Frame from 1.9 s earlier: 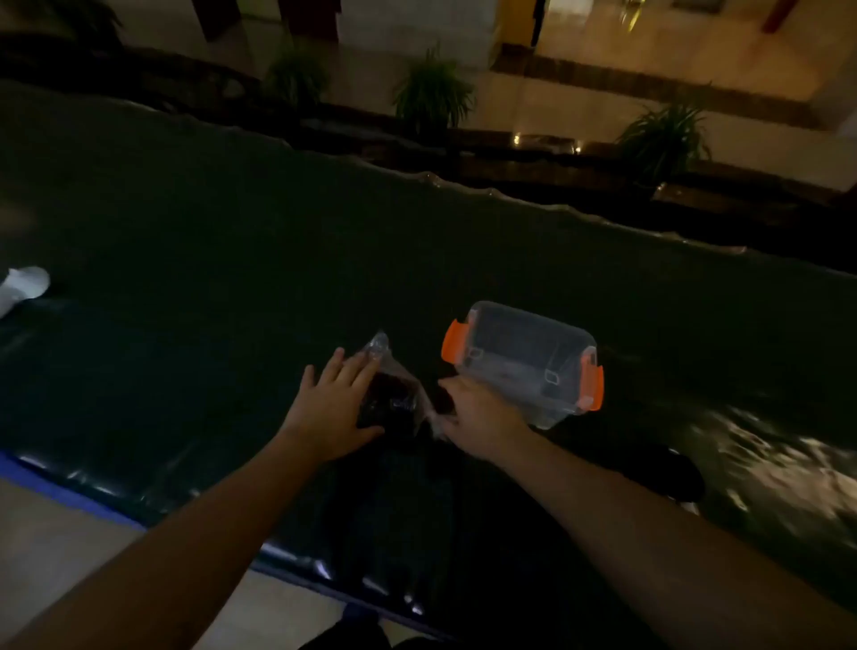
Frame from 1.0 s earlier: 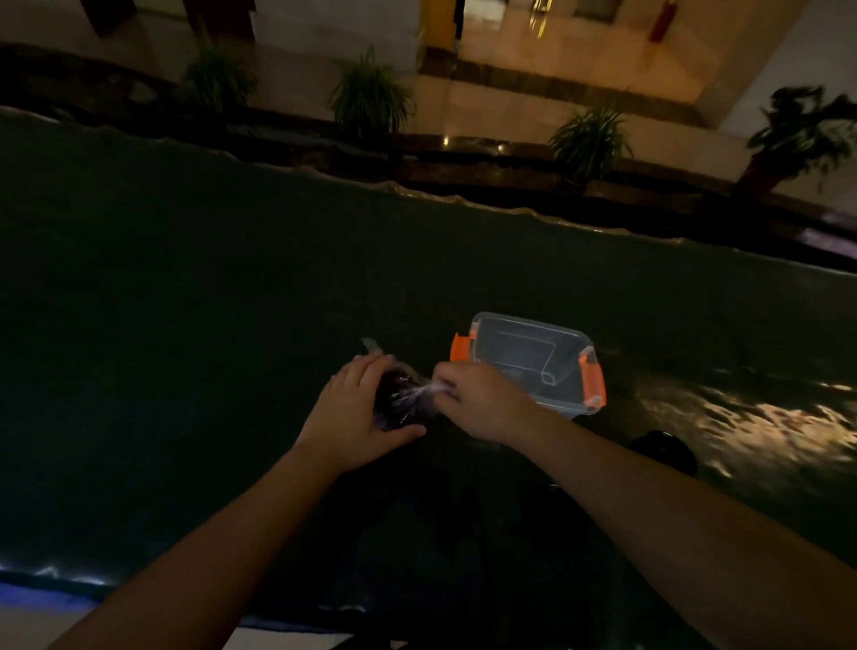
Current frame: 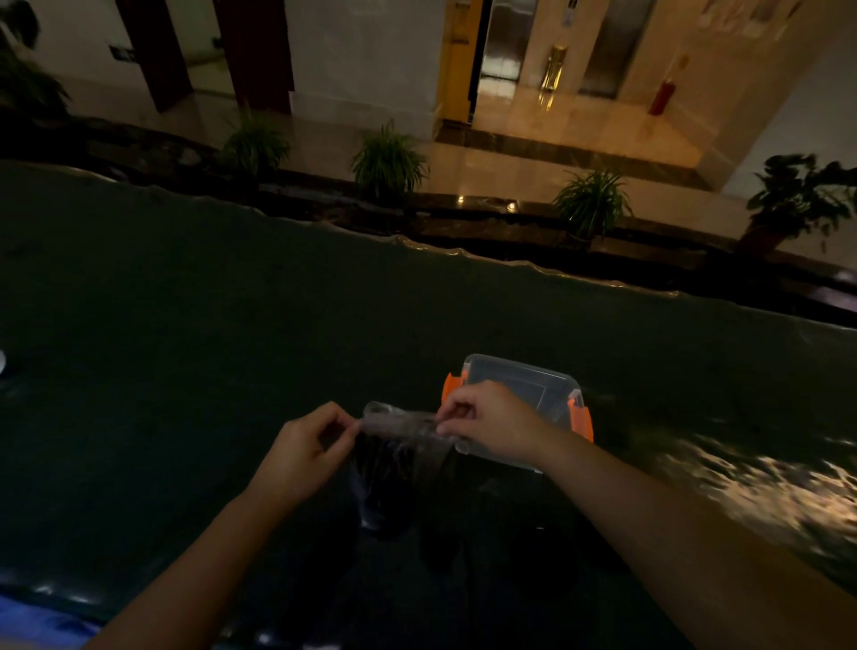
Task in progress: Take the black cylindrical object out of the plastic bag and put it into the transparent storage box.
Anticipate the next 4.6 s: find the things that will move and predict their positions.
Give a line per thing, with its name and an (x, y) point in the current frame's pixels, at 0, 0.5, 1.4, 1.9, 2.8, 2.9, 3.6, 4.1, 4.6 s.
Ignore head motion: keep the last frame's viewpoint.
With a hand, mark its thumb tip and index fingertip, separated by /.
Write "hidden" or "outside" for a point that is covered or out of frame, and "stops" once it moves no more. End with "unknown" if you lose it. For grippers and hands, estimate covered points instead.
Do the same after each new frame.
clear plastic bag: (399, 456) (415, 456) (413, 439) (449, 460) (437, 545) (437, 540) (421, 527) stops
ribbed stack of black lids: (387, 469) (399, 470) (400, 462) (432, 469) (433, 541) (432, 538) (414, 533) stops
ribbed stack of black lids: (386, 509) (404, 510) (390, 494) (410, 476) (396, 529) (397, 528) (384, 526) (378, 518) (378, 518)
left hand: (353, 436)/(359, 434) (392, 419)/(389, 420) (412, 532)/(389, 422) (422, 521)/(426, 429) (425, 574)/(436, 485) (425, 572)/(433, 485) (398, 561)/(406, 476) (379, 545)/(414, 483) (378, 533)/(412, 479)
right hand: (439, 426)/(433, 422) (440, 402)/(441, 407) (444, 472)/(442, 475) (475, 510)/(465, 504) (487, 577)/(463, 549) (473, 581)/(446, 552) (439, 558)/(421, 521) (445, 557)/(410, 529) (429, 555)/(403, 514)

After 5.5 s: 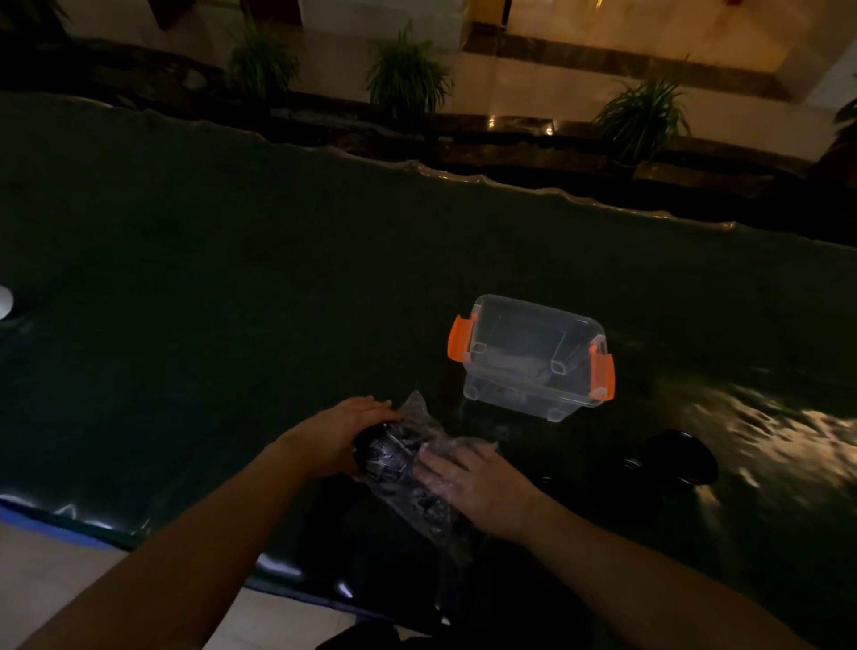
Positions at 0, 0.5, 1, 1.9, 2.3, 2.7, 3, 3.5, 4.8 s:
clear plastic bag: (418, 476) (422, 477) (422, 472) (435, 479) (440, 477) (442, 462) (442, 457) (441, 457) (438, 473)
ribbed stack of black lids: (418, 480) (427, 480) (430, 478) (535, 521) (579, 340) (523, 358) (508, 367) (490, 359) (490, 352)
ribbed stack of black lids: (378, 448) (386, 442) (379, 448) (397, 441) (401, 426) (393, 433) (390, 427) (392, 427) (383, 435)
left hand: (359, 471)/(398, 408) (402, 456)/(410, 418) (389, 440)/(405, 413) (404, 461)/(408, 412) (424, 449)/(414, 387) (409, 459)/(398, 397) (405, 451)/(392, 389) (402, 450)/(385, 390) (395, 463)/(375, 389)
right hand: (449, 498)/(419, 463) (436, 493)/(412, 447) (459, 509)/(419, 460) (569, 553)/(500, 478) (592, 374)/(552, 306) (549, 366)/(500, 343) (524, 379)/(485, 349) (505, 373)/(486, 332) (525, 356)/(517, 323)

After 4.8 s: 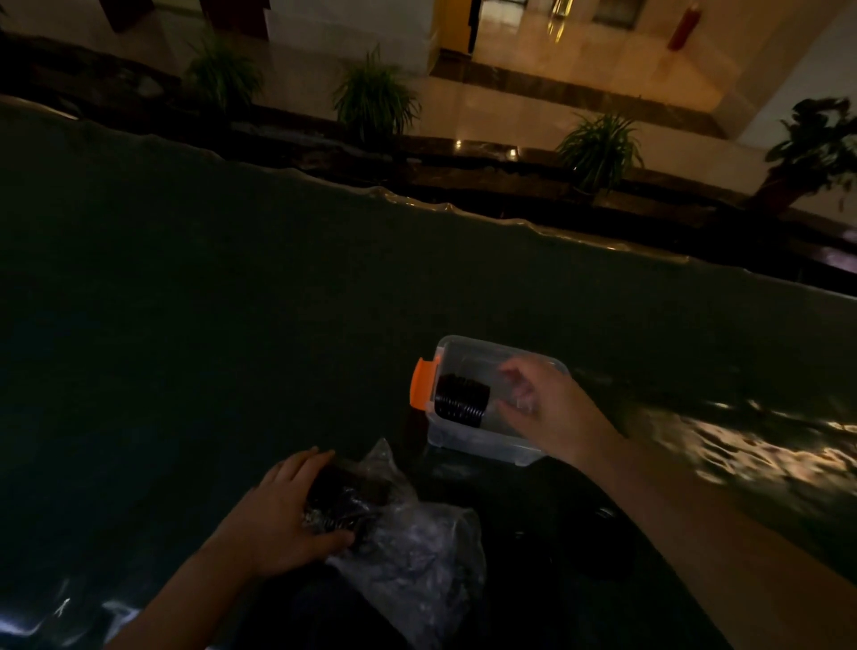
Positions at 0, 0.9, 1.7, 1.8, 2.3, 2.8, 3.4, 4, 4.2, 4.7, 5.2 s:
clear plastic bag: (404, 543) (381, 514) (373, 494) (374, 491) (371, 491) (372, 496) (330, 513) (302, 540) stops
ribbed stack of black lids: (343, 500) (330, 499) (342, 520) (343, 517) (345, 520) (360, 528) (410, 562) (547, 391) (539, 398) (515, 416) (505, 413)
left hand: (355, 536)/(334, 444) (327, 527)/(311, 459) (301, 491)/(310, 463) (303, 491)/(311, 464) (303, 490)/(311, 461) (291, 477)/(290, 458) (250, 494)/(258, 451) (277, 442)/(237, 391) (306, 441)/(267, 390) (351, 468)/(319, 413) (384, 454)/(362, 395)
right hand: (497, 409)/(488, 374) (383, 571)/(364, 514) (338, 539)/(321, 493) (338, 538)/(325, 487) (350, 541)/(321, 481) (364, 556)/(319, 508) (432, 593)/(366, 523) (575, 429)/(522, 358) (567, 421)/(509, 376) (535, 423)/(483, 400) (511, 429)/(482, 382)

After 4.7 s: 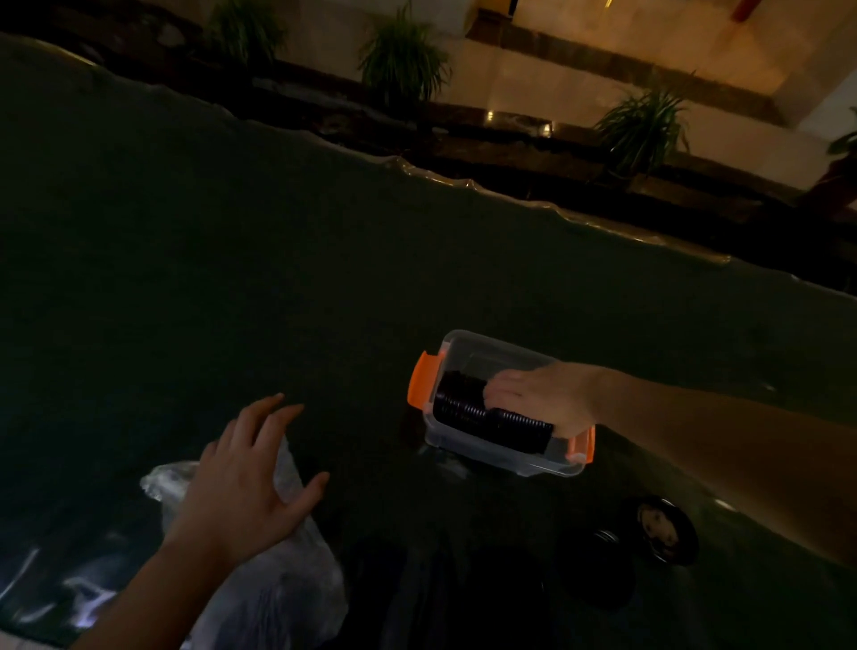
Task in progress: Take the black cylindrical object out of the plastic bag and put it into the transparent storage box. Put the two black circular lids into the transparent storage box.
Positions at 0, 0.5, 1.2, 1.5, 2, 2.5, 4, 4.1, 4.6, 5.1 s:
black round lid: (506, 580) (506, 580) (506, 580) (506, 580) (506, 580) (519, 578) (507, 584) (506, 584) (483, 580) (501, 580)
black round lid: (596, 567) (596, 567) (596, 567) (596, 567) (596, 567) (596, 567) (516, 591) (515, 590) (490, 581) (508, 580)
black round lid: (662, 531) (662, 531) (662, 531) (662, 531) (662, 531) (654, 526) (580, 554) (566, 553) (497, 571) (513, 567)
left hand: (328, 476)/(300, 409) (368, 460)/(350, 392) (431, 420)/(420, 352) (458, 424)/(446, 359) (516, 473)/(512, 405) (553, 631)/(536, 519) outside/(485, 527) (495, 649)/(481, 523) (492, 608)/(473, 524) (497, 601)/(510, 552)
right hand: (540, 436)/(484, 405) (513, 438)/(486, 384) (529, 409)/(541, 391) (520, 396)/(519, 396) (576, 431)/(598, 388) (662, 555)/(684, 505) (571, 599)/(604, 518) (557, 603)/(588, 516) (486, 626)/(514, 531) (501, 600)/(512, 557)

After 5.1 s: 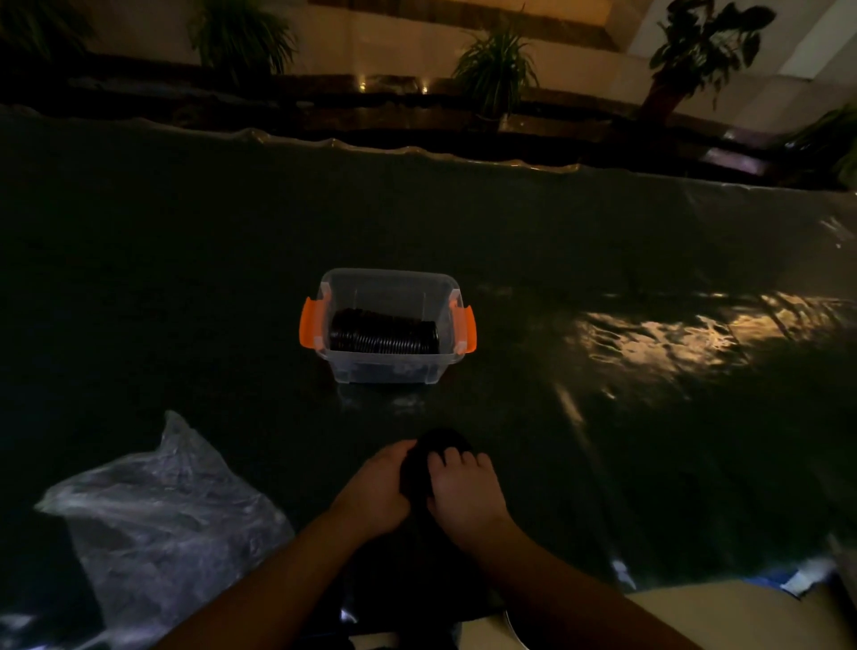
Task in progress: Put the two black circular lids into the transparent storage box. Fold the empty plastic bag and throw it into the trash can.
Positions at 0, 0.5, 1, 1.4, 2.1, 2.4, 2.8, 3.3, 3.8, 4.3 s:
clear plastic bag: (163, 525) (163, 525) (163, 525) (163, 525) (163, 525) (163, 525) (163, 525) (163, 525) (208, 487) (187, 421)
black round lid: (430, 470) (469, 374) (443, 313) (425, 309) (422, 338) (417, 336) (425, 336) (434, 337) stops
black round lid: (434, 466) (475, 373) (449, 312) (429, 308) (427, 339) (423, 337) (430, 337) (438, 337) stops
black round lid: (439, 458) (478, 369) (450, 303) (431, 302) (430, 336) (426, 337) (434, 337) (443, 338) stops
left hand: (422, 481)/(428, 442) (421, 330)/(423, 302) (433, 352)/(428, 329) (421, 351)/(419, 318) (387, 343)/(388, 314) (373, 332)/(377, 290) (291, 360)/(260, 266) (132, 476)/(94, 395) (161, 470)/(161, 436) (197, 457)/(164, 378)
right hand: (431, 484)/(436, 450) (460, 380)/(467, 383) (439, 309)/(437, 311) (411, 309)/(411, 317) (414, 334)/(417, 331) (409, 327)/(421, 325) (355, 324)/(388, 249) (219, 467)/(261, 383) (254, 451)/(253, 427) (161, 425)/(189, 369)

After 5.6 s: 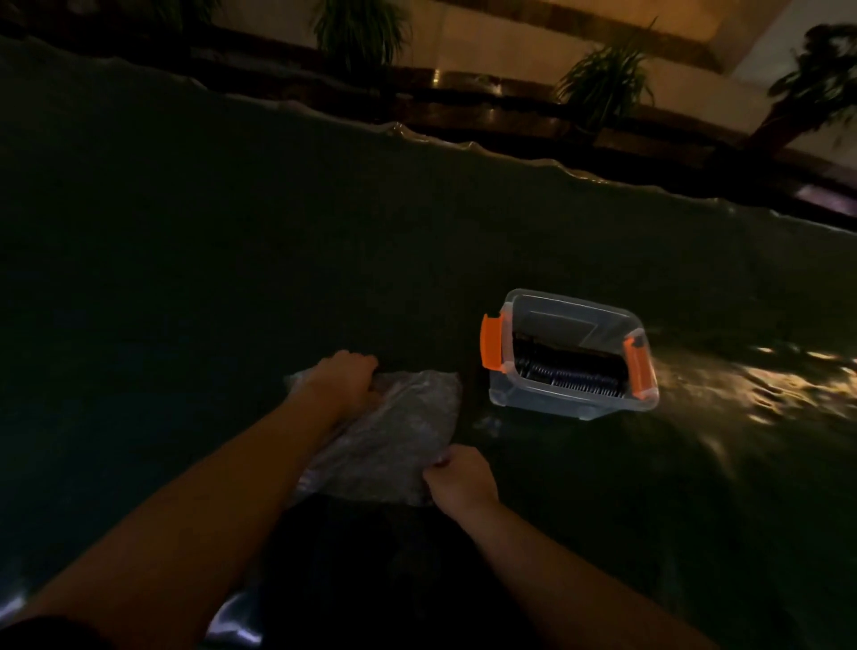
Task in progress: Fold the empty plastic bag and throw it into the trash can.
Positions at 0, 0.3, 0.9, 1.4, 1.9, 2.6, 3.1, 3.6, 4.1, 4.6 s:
clear plastic bag: (382, 436) (371, 410) (523, 223) outside outside outside outside outside outside outside
left hand: (384, 401)/(379, 377) (354, 373)/(359, 375) (501, 140)/(507, 147) outside unknown
right hand: (425, 458)/(428, 479) (441, 404)/(441, 402) (616, 235)/(575, 244) outside outside outside outside unknown

